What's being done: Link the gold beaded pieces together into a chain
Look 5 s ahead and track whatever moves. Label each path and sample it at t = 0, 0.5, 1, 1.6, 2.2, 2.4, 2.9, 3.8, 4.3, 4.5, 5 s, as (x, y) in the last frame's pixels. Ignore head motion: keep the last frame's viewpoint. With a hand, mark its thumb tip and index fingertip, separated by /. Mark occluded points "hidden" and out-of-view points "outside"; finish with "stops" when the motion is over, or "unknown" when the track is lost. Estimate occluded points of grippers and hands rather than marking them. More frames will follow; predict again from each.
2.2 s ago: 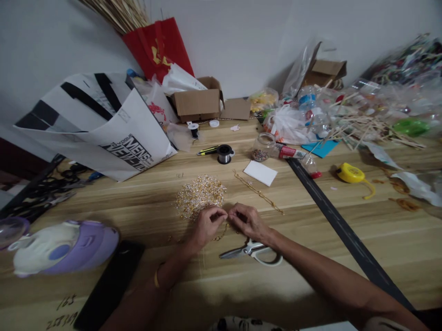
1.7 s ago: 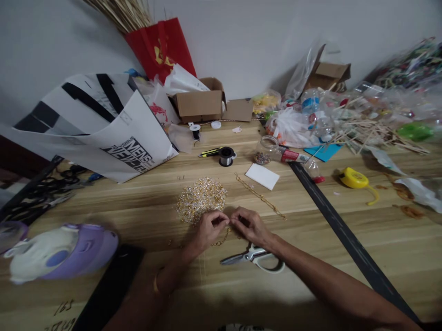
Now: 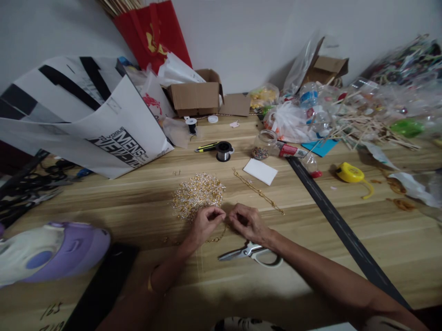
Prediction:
right hand: (232, 219)/(232, 223) (232, 219)/(232, 222) (231, 218)/(232, 221) (229, 217)/(229, 220) (230, 218)/(231, 221) (230, 218)/(231, 221) (229, 218)/(230, 221) (231, 216)/(231, 220) (232, 213)/(230, 215) stops

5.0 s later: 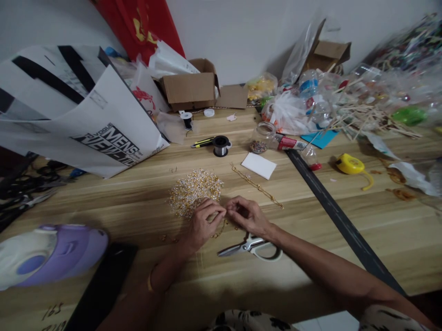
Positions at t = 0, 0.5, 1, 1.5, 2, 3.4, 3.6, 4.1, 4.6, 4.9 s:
short gold beaded chain: (224, 224) (224, 225) (227, 220) (226, 218) (225, 218) stops
left hand: (225, 212)/(227, 216) (225, 211)/(226, 214) (225, 224)/(224, 226) (222, 222)/(223, 226) (225, 224)/(219, 221) (223, 216)/(217, 226) (224, 217)/(218, 224) (225, 215)/(219, 221) (225, 212)/(220, 218) (224, 212)/(221, 218)

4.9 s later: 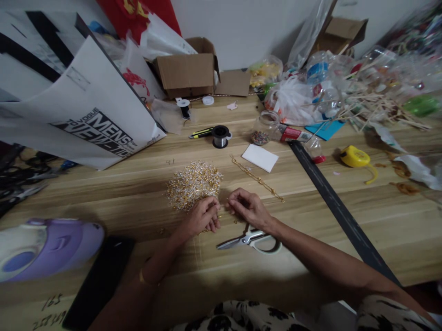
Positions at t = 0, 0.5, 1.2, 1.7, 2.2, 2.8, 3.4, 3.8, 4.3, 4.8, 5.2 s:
left hand: (223, 206)/(219, 212) (222, 206)/(219, 211) (226, 209)/(219, 219) (228, 220)/(223, 220) (225, 223)/(223, 219) (227, 223)/(222, 219) (226, 222)/(223, 218) (226, 219)/(224, 218) (226, 218)/(225, 217) stops

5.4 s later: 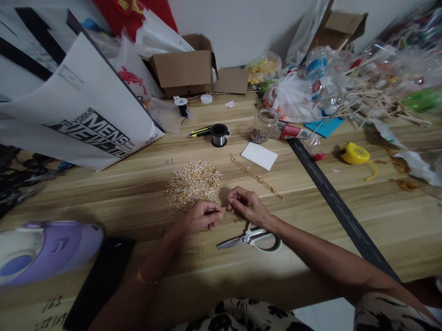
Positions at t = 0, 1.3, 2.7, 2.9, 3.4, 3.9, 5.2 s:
left hand: (227, 217)/(224, 219) (226, 215)/(222, 219) (223, 211)/(224, 216) (223, 211)/(224, 216) (226, 214)/(224, 216) (227, 215)/(224, 217) (223, 209)/(224, 213)

